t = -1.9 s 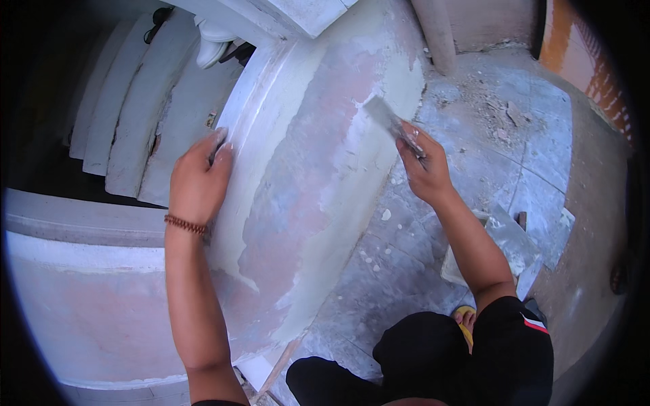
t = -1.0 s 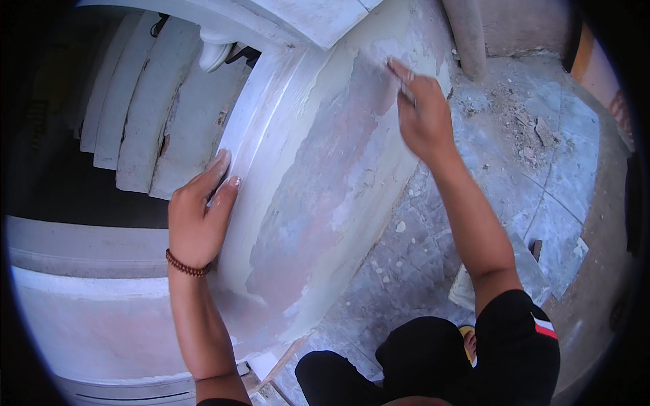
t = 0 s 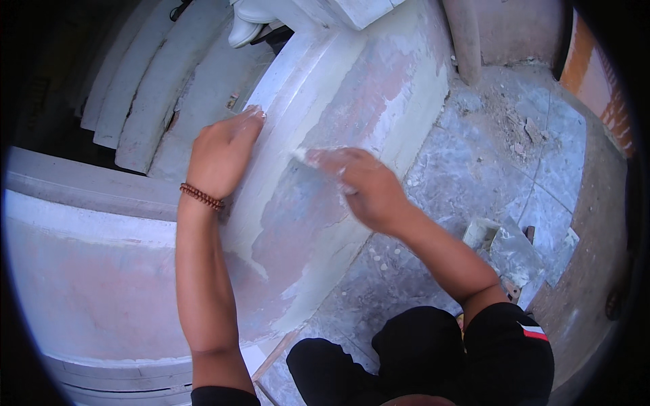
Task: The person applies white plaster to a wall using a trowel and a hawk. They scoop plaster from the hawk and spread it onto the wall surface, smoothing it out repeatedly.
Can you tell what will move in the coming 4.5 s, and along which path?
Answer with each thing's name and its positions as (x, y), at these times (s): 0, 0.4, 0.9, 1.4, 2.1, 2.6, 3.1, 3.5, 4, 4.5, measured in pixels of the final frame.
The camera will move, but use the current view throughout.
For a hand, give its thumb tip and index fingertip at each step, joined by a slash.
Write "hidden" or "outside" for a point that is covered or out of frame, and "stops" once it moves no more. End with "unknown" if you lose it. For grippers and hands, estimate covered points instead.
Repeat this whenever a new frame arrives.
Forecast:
red plastic putty scraper: (320, 162) (333, 132) (366, 191) (419, 178) (418, 184) (414, 180) (405, 174) (401, 162) (424, 190) (426, 250)
left hand: (258, 114)/(255, 115) (266, 118)/(256, 115) (297, 147)/(260, 103) (296, 147)/(259, 105) (304, 132)/(262, 120) (305, 137)/(263, 127) (304, 134)/(267, 121) (301, 131)/(265, 118) (306, 133)/(262, 117) (415, 277)/(414, 268)
right hand: (341, 181)/(319, 161) (357, 153)/(332, 130) (382, 205)/(367, 186) (422, 186)/(417, 173) (429, 174)/(423, 176) (420, 169)/(417, 170) (406, 158)/(403, 160) (401, 143)/(399, 149) (441, 194)/(434, 191) (439, 268)/(438, 254)

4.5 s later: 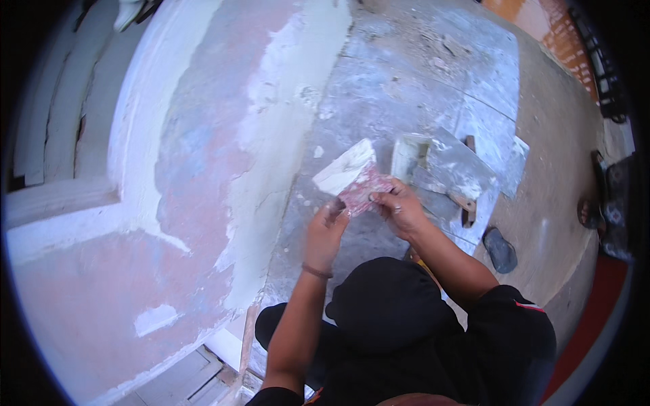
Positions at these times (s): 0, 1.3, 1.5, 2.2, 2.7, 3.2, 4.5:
red plastic putty scraper: (352, 179) (368, 184) (368, 183) (359, 186) (355, 186) (362, 188) (322, 182)
flat metal plastering sheet: (457, 167) (457, 167) (457, 167) (460, 172) (461, 171) (464, 170) (464, 110)
square plastic plaster tub: (421, 164) (421, 164) (421, 164) (429, 184) (429, 185) (427, 184) (441, 182)
left hand: (346, 210)/(344, 201) (360, 203)/(364, 196) (362, 202)/(367, 196) (355, 202)/(358, 196) (351, 204)/(355, 199) (357, 207)/(359, 200) (324, 204)/(324, 191)
right hand: (373, 195)/(368, 181) (490, 211)/(491, 213) (448, 218)/(453, 222) (471, 204)/(477, 201) (470, 204)/(485, 193) (443, 208)/(470, 179) (495, 143)/(488, 123)

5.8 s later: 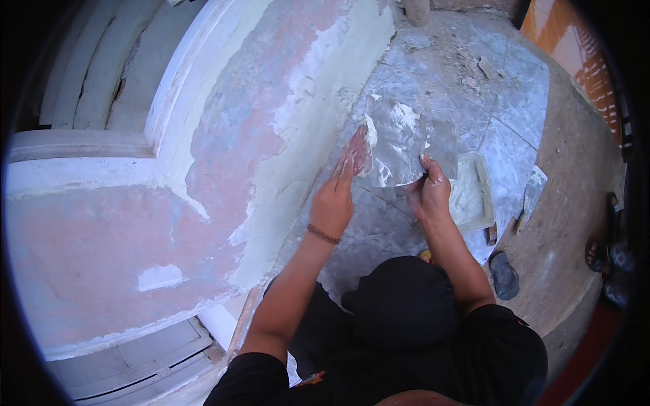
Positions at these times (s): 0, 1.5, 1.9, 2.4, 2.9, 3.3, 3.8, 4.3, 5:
red plastic putty scraper: (360, 147) (304, 241) (298, 246) (309, 238) (337, 211) (324, 227) (319, 233) (158, 150) (166, 35)
flat metal plastering sheet: (404, 142) (347, 100) (337, 80) (412, 83) (420, 167) (420, 167) (420, 167) (420, 167) (429, 175)
left hand: (342, 186)/(350, 159) (292, 272)/(292, 254) (287, 275)/(287, 256) (295, 262)/(297, 248) (321, 230)/(327, 221) (311, 249)/(316, 239) (309, 253)/(313, 243) (151, 186)/(149, 176) (165, 51)/(164, 52)
right hand: (423, 156)/(414, 148) (351, 91)/(354, 86) (333, 79)/(338, 77) (454, 97)/(445, 89) (436, 230)/(431, 234) (372, 83)/(374, 86) (368, 82)/(369, 85) (483, 104)/(491, 103) (476, 180)/(476, 177)

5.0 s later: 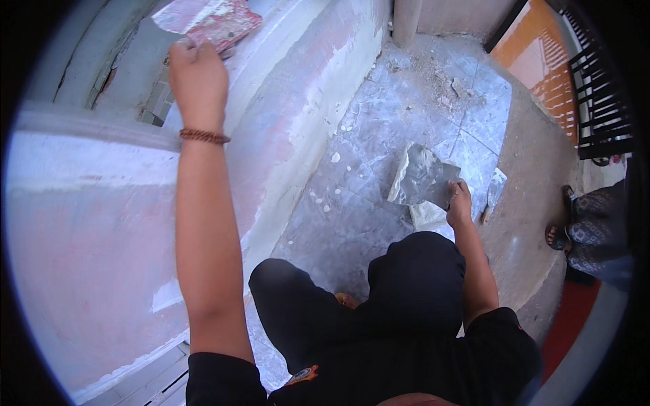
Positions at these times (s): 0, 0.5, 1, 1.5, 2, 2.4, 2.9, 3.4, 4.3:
red plastic putty scraper: (208, 20) (224, 20) (215, 27) (200, 32) (212, 43) (227, 45) (224, 44) (203, 27) (202, 24)
flat metal plastering sheet: (424, 178) (452, 151) (435, 112) (371, 104) (363, 98) (360, 90) (360, 78) (366, 121) (352, 122)
left hand: (206, 37)/(198, 38) (217, 38)/(208, 39) (210, 37)/(197, 39) (199, 47)/(187, 47) (205, 41)/(193, 40) (216, 40)/(215, 30) (206, 39)/(189, 36) (206, 43)/(190, 43) (203, 42)/(185, 41)
right hand: (451, 181)/(449, 179) (508, 171)/(511, 156) (448, 127)/(448, 121) (371, 116)/(375, 114) (361, 111)/(362, 106) (356, 104)/(360, 98) (369, 99)/(367, 96) (364, 136)/(362, 138) (345, 153)/(345, 154)

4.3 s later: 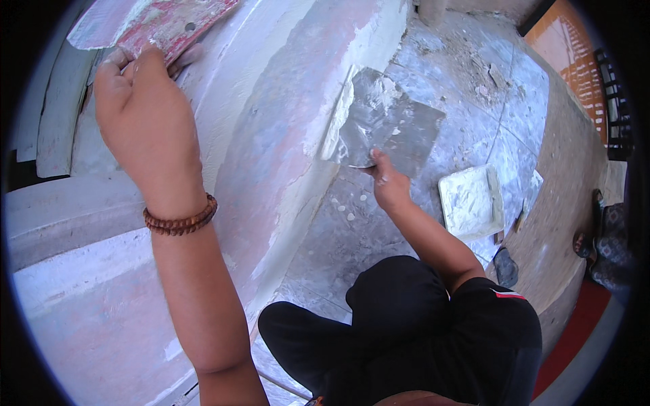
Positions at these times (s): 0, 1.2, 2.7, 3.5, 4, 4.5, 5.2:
red plastic putty scraper: (150, 22) (146, 13) (154, 6) (152, 4) (152, 8) (149, 8) (401, 155)
flat metal plastering sheet: (381, 122) (410, 78) (422, 70) (395, 71) (419, 53) (381, 93) (515, 188)
left hand: (151, 48)/(136, 49) (139, 63)/(137, 55) (146, 60)/(145, 51) (145, 59)/(145, 50) (142, 63)/(143, 53) (141, 63)/(141, 52) (374, 183)/(375, 162)
right hand: (372, 155)/(371, 155) (406, 86)/(403, 86) (411, 89)/(409, 90) (386, 96)/(384, 93) (410, 70)/(410, 67) (375, 119)/(372, 119) (505, 215)/(499, 213)

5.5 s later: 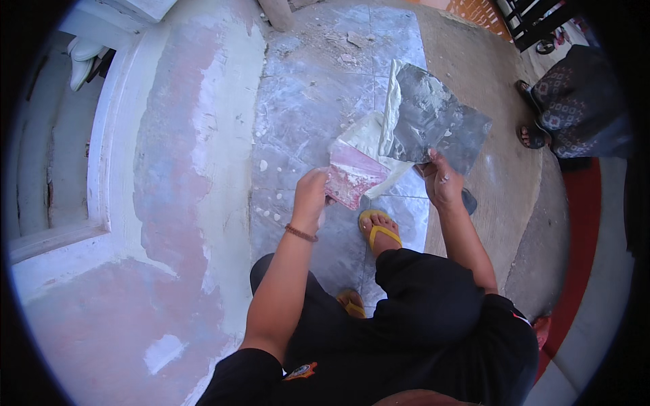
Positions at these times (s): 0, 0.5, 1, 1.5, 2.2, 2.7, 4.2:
red plastic putty scraper: (353, 174) (370, 174) (345, 166) (300, 133) (295, 175) (314, 213) (278, 285)
flat metal plastering sheet: (432, 120) (404, 153) (408, 160) (409, 133) (359, 114) (322, 138) (282, 226)
left hand: (325, 171)/(335, 174) (342, 168)/(354, 166) (315, 158)/(329, 152) (286, 156)/(284, 146) (283, 189)/(285, 179) (299, 180)/(311, 192) (262, 255)/(267, 263)
right hand: (435, 152)/(425, 145) (417, 176)/(416, 154) (435, 192)/(429, 173) (423, 159)/(417, 151) (384, 138)/(371, 125) (338, 161)/(329, 162) (249, 94)/(252, 94)

